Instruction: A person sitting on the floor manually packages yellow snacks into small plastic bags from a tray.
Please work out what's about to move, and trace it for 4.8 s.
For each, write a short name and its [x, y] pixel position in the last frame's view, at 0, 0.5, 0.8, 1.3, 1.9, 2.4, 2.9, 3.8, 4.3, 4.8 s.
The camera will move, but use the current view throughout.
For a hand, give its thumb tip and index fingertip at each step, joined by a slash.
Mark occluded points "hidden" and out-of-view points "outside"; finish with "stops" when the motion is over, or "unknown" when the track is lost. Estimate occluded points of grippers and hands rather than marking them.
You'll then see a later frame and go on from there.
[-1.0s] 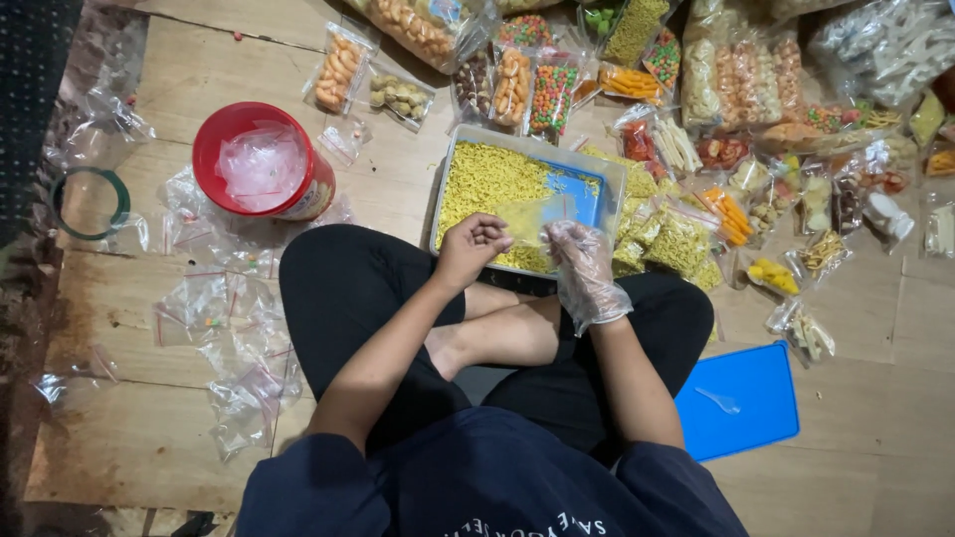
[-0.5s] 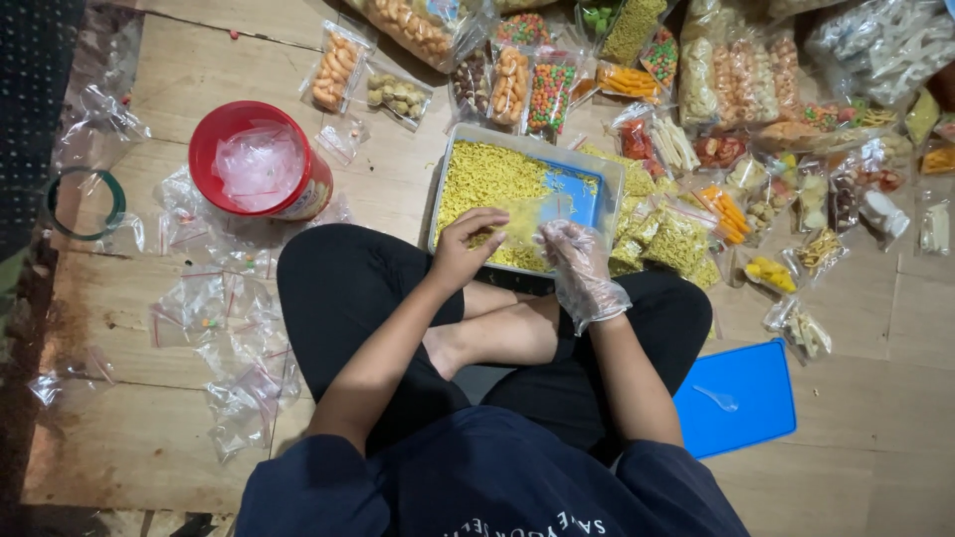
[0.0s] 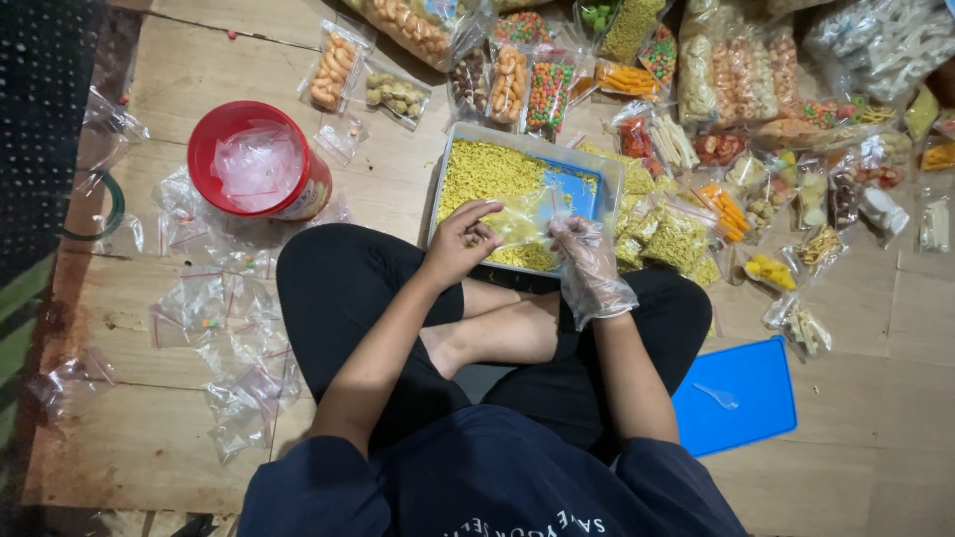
small clear plastic zip bag: [527, 218] [515, 226] [509, 211] [498, 223] [497, 231] [504, 237] [509, 244] [484, 247] [495, 260] [494, 263]
left hand: [499, 242]/[500, 204] [507, 242]/[503, 233] [485, 225]/[491, 222] [506, 245]/[505, 243] [503, 253]/[499, 255] [504, 261]/[495, 264] [520, 282]/[511, 214] [510, 265]/[503, 216] [520, 280]/[516, 228] [509, 282]/[507, 247]
right hand: [549, 224]/[552, 233] [527, 237]/[520, 242] [513, 246]/[517, 236] [506, 253]/[511, 253] [504, 261]/[513, 253] [508, 268]/[518, 262] [530, 237]/[537, 261] [537, 242]/[537, 230] [518, 279]/[503, 265] [532, 295]/[501, 260]

